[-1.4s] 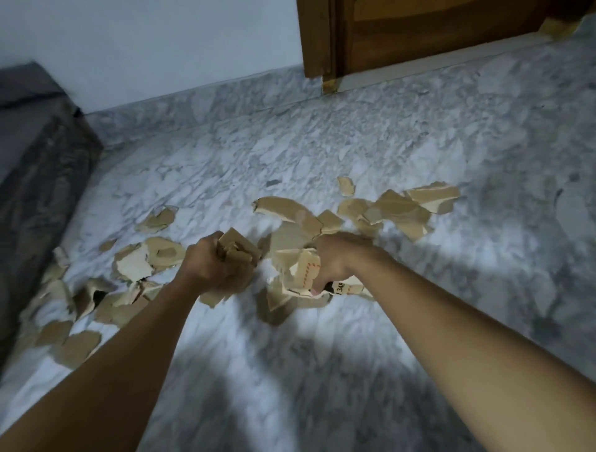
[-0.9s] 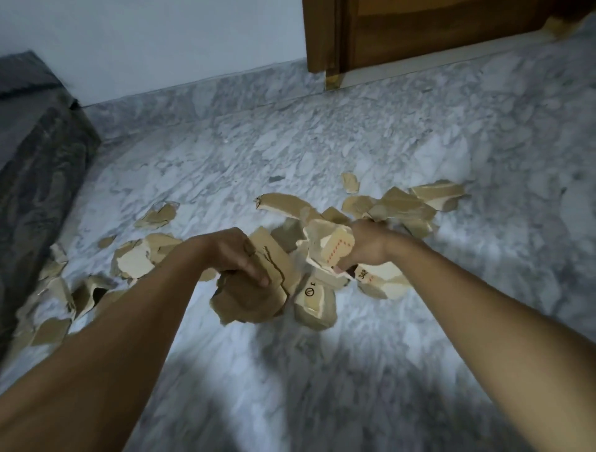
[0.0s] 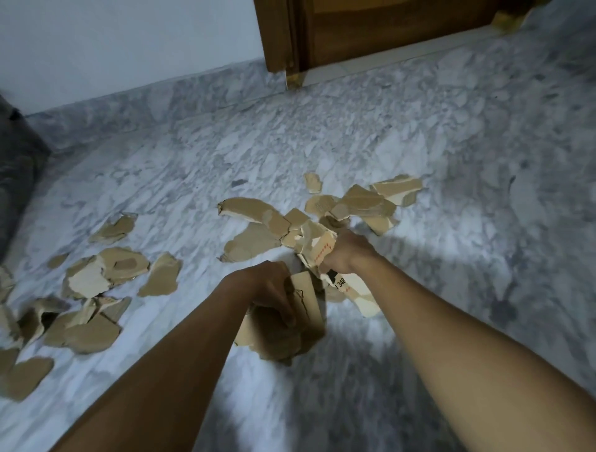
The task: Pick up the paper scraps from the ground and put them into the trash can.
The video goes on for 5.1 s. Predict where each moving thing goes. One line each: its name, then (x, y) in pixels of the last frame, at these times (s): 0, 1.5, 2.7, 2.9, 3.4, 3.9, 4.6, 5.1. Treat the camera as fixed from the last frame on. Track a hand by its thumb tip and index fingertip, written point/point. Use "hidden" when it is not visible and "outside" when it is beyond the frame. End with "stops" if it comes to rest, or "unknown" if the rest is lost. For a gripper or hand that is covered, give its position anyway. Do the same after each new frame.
bunch of brown cardboard scraps: (284, 322) (304, 248) hidden hidden hidden hidden hidden hidden
bunch of printed cardboard scraps: (331, 261) (389, 231) hidden hidden hidden hidden hidden hidden
bunch of torn brown cardboard pieces: hidden hidden hidden hidden hidden (308, 242) (327, 263) (331, 238)
bunch of tan and cream cardboard pieces: hidden hidden hidden hidden hidden (335, 266) (350, 270) (372, 196)
left hand: (296, 324)/(291, 291) (314, 250)/(316, 235) unknown
right hand: (317, 271)/(332, 249) (375, 246)/(375, 231) unknown

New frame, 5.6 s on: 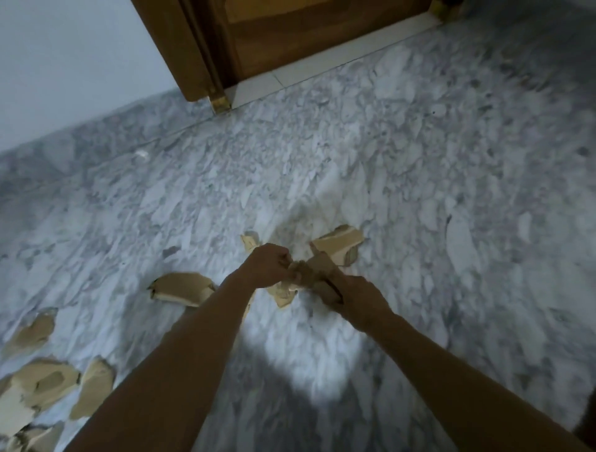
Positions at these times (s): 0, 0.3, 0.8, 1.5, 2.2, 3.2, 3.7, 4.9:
bunch of torn brown cardboard pieces: (293, 273) (316, 270) (305, 318) (263, 246) (210, 270) (188, 348) (166, 293) (118, 371)
bunch of tan and cream cardboard pieces: (326, 287) (377, 296) (330, 245) (335, 261) (270, 281) (192, 307) (256, 278) (209, 349)
left hand: (298, 278)/(287, 271) (321, 280)/(312, 264) (298, 323)/(292, 305) (261, 252)/(245, 252) (201, 281)/(193, 273) (186, 333)/(173, 329) (158, 308)/(152, 292) (122, 384)/(117, 371)
right hand: (323, 295)/(326, 274) (371, 307)/(387, 290) (336, 249)/(343, 237) (342, 274)/(346, 266) (272, 294)/(286, 279) (200, 316)/(201, 292) (258, 286)/(268, 269) (205, 347)/(217, 334)

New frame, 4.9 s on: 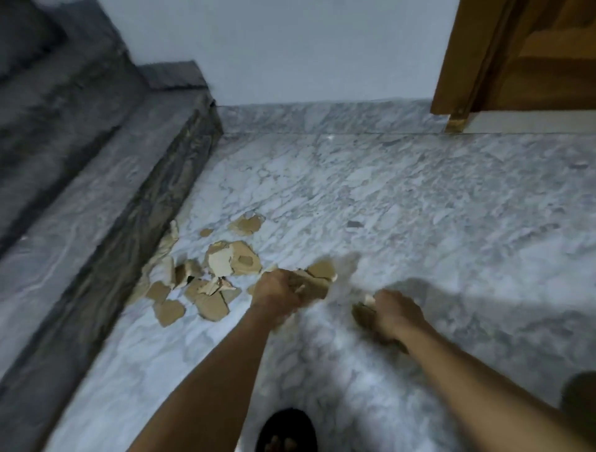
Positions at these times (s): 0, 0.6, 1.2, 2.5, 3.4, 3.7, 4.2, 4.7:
bunch of torn brown cardboard pieces: (303, 284) (205, 281) (221, 273) (221, 234) (180, 251) (206, 269) (180, 243) (197, 268)
bunch of tan and cream cardboard pieces: (371, 317) (263, 282) (261, 228) (255, 235) (247, 263) (259, 257) (240, 250) (248, 255)
left hand: (306, 294)/(303, 283) (193, 285)/(190, 281) (215, 274)/(211, 272) (212, 243)/(208, 236) (186, 263)/(182, 265) (202, 270)/(194, 279) (186, 253)/(172, 238) (192, 282)/(192, 273)
right hand: (365, 313)/(375, 310) (242, 290)/(273, 273) (242, 236)/(262, 227) (250, 241)/(261, 224) (244, 275)/(255, 254) (257, 267)/(267, 251) (235, 258)/(246, 233) (234, 264)/(250, 239)

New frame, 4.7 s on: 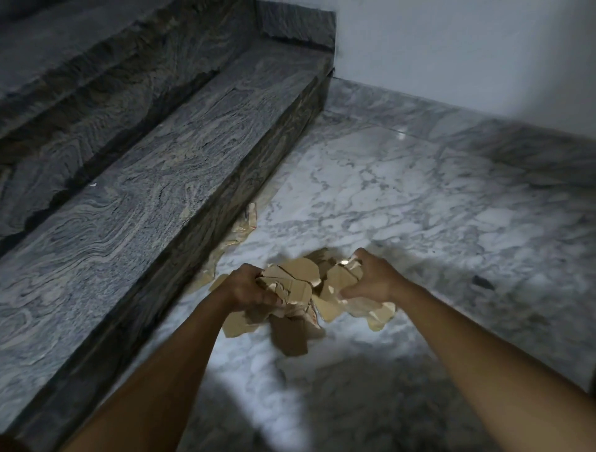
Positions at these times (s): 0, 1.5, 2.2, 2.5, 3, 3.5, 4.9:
bunch of torn brown cardboard pieces: (287, 287) (231, 303) (241, 295) (246, 306) (289, 337) (298, 343) (190, 324)
bunch of tan and cream cardboard pieces: (352, 289) (317, 276) (315, 262) (329, 258) (349, 282) (365, 287) (279, 327)
left hand: (281, 307)/(277, 291) (240, 318)/(232, 301) (247, 311)/(242, 295) (251, 322)/(245, 298) (278, 346)/(282, 321) (295, 355)/(298, 331) (195, 337)/(183, 325)
right hand: (337, 299)/(353, 265) (304, 280)/(328, 256) (297, 269)/(315, 241) (319, 271)/(330, 241) (344, 298)/(355, 269) (359, 302)/(370, 274) (259, 345)/(273, 297)

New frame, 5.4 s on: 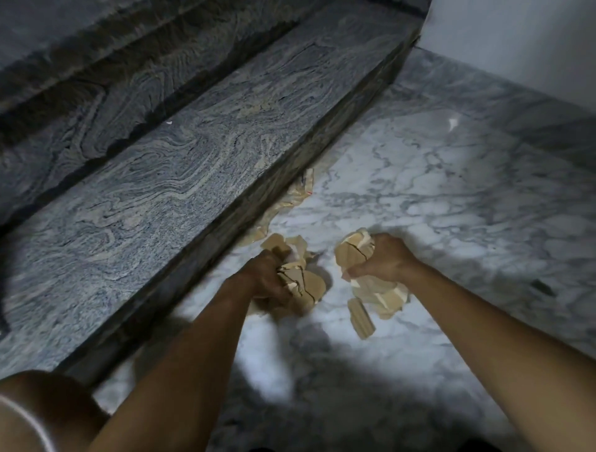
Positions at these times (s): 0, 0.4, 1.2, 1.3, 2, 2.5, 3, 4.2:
bunch of torn brown cardboard pieces: (296, 284) (298, 292) (254, 286) (264, 286) (276, 300) (246, 301) (288, 315) (276, 328)
bunch of tan and cream cardboard pieces: (365, 268) (344, 310) (300, 298) (312, 295) (296, 218) (281, 231) (367, 259) (322, 279)
left hand: (294, 306)/(285, 277) (303, 290)/(286, 272) (252, 306)/(258, 268) (264, 303)/(263, 276) (278, 304)/(275, 276) (250, 316)/(250, 292) (286, 328)/(295, 282) (272, 343)/(269, 289)
right hand: (344, 277)/(362, 256) (342, 333)/(349, 292) (304, 317)/(300, 279) (315, 314)/(311, 275) (288, 233)/(299, 199) (276, 242)/(283, 212) (346, 264)/(350, 237) (311, 298)/(310, 256)

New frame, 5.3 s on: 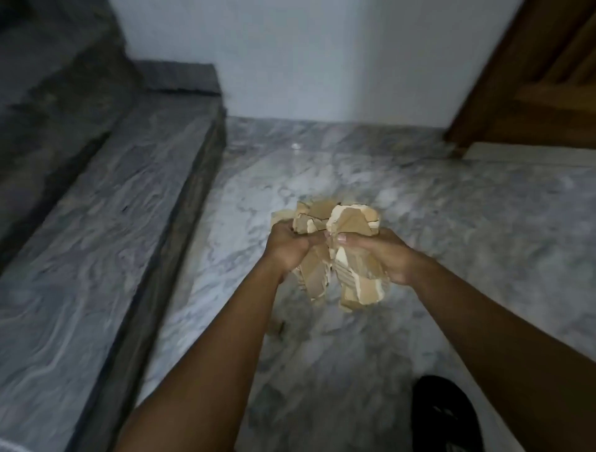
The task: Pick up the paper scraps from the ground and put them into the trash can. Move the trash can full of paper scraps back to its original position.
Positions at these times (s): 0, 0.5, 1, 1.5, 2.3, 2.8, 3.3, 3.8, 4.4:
bunch of torn brown cardboard pieces: (310, 244) outside hidden hidden hidden hidden hidden hidden hidden
bunch of tan and cream cardboard pieces: (356, 253) outside hidden hidden hidden hidden hidden hidden hidden
small brown cardboard scrap: (277, 328) hidden hidden hidden hidden hidden (282, 337) (575, 400) hidden
left hand: (327, 240)/(325, 232) outside unknown
right hand: (337, 243)/(337, 239) outside unknown

